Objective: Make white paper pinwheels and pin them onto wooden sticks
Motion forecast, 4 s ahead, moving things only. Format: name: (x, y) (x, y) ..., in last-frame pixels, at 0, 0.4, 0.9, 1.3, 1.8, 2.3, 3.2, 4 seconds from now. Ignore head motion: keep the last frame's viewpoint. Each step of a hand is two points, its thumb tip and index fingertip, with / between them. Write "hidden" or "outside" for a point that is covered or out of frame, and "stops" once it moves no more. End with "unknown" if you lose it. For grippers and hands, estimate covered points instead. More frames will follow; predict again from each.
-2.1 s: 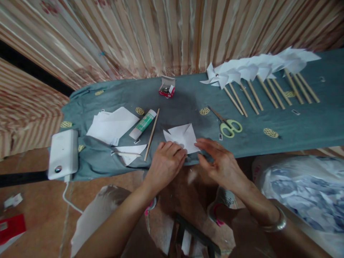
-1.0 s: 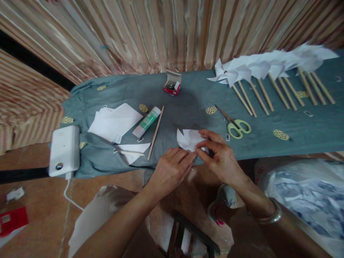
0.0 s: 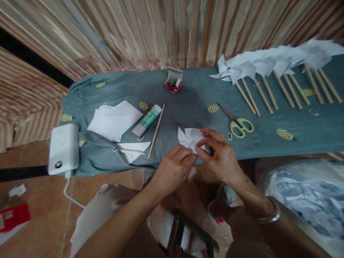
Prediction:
left hand: (193, 161)/(197, 159) (193, 162)/(197, 159) (193, 161)/(198, 158) (193, 161)/(198, 158) (193, 163)/(197, 159) (183, 156)/(185, 154) (182, 144)/(182, 138) (198, 145)/(191, 136)
right hand: (199, 147)/(196, 148) (199, 147)/(196, 148) (199, 147)/(196, 149) (199, 148)/(192, 145) (198, 155)/(187, 148) (197, 153)/(187, 147) (198, 147)/(190, 144) (201, 157)/(192, 143)

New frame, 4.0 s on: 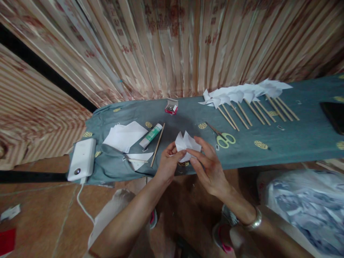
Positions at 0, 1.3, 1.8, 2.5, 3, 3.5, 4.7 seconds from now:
white paper pinwheel without a stick: (187, 146) (195, 151) (196, 156) (197, 158) (198, 159) (195, 153) (196, 157)
left hand: (189, 151)/(185, 145) (194, 153)/(189, 140) (197, 158)/(194, 146) (198, 160)/(195, 147) (200, 159)/(197, 149) (198, 155)/(195, 147) (200, 158)/(198, 153)
right hand: (192, 159)/(186, 150) (213, 137)/(205, 138) (206, 141)/(204, 145) (200, 150)/(199, 151) (199, 150)/(198, 152) (205, 144)/(198, 143) (204, 150)/(200, 149)

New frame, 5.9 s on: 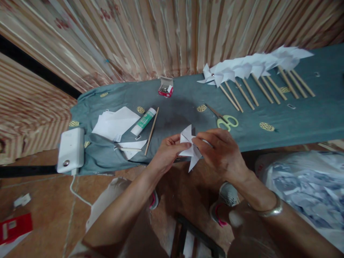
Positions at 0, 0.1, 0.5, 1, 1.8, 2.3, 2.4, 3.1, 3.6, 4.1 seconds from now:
white paper pinwheel without a stick: (191, 145) (191, 146) (190, 145) (191, 137) (193, 143) (194, 142) (194, 142) (190, 138) (188, 129) (193, 133)
left hand: (196, 146)/(192, 142) (196, 146)/(192, 142) (196, 146)/(193, 141) (196, 141)/(191, 132) (195, 148)/(197, 131) (194, 148)/(196, 131) (194, 148)/(195, 131) (195, 144)/(193, 130) (185, 130)/(183, 123) (190, 134)/(189, 128)
right hand: (199, 145)/(191, 143) (199, 145)/(191, 143) (199, 145)/(192, 139) (207, 132)/(200, 122) (196, 147)/(193, 125) (197, 146)/(192, 131) (196, 146)/(192, 131) (196, 142)/(197, 123) (210, 121)/(203, 123) (211, 123)/(204, 118)

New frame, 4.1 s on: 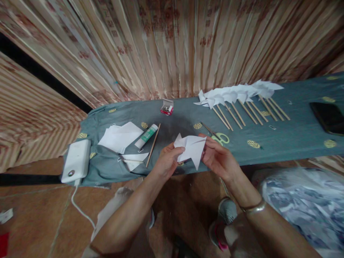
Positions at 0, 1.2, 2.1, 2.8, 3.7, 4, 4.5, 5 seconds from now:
left hand: (188, 149)/(187, 144) (190, 150)/(187, 144) (191, 147)/(188, 142) (192, 149)/(188, 143) (194, 154)/(190, 147) (195, 155)/(191, 148) stops
right hand: (206, 141)/(200, 136) (210, 134)/(202, 136) (200, 150)/(195, 148) (197, 149)/(200, 145) (195, 156)/(198, 156) (194, 156)/(199, 158) (194, 156)/(200, 159) (192, 157)/(195, 155)

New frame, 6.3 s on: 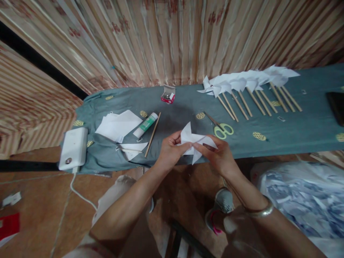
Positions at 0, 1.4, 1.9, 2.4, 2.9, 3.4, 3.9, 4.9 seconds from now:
white paper pinwheel without a stick: (193, 143) (194, 145) (194, 145) (193, 145) (196, 147) (193, 151) stops
left hand: (197, 145)/(192, 136) (197, 146)/(193, 135) (197, 147)/(193, 136) (195, 146)/(192, 135) (197, 150)/(194, 138) stops
right hand: (193, 145)/(195, 144) (193, 145)/(194, 141) (193, 146)/(194, 143) (194, 146)/(195, 141) (203, 139)/(203, 131) (205, 147)/(193, 145) (205, 147)/(195, 143) (196, 146)/(194, 143)

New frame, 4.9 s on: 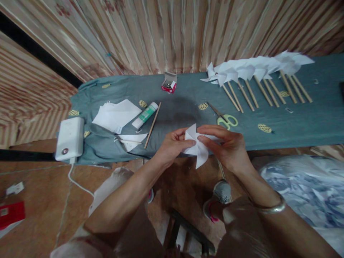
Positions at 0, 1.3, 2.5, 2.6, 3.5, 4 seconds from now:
white paper pinwheel without a stick: (197, 143) (196, 143) (196, 141) (195, 138) (189, 128) (189, 127)
left hand: (200, 143)/(198, 131) (200, 143)/(197, 133) (199, 143)/(197, 134) (198, 141)/(194, 131) (193, 130)/(188, 119) (192, 130)/(187, 119)
right hand: (199, 137)/(196, 134) (197, 137)/(195, 133) (199, 136)/(201, 122) (207, 129)/(210, 115) (190, 131)/(190, 127) (188, 128)/(189, 124)

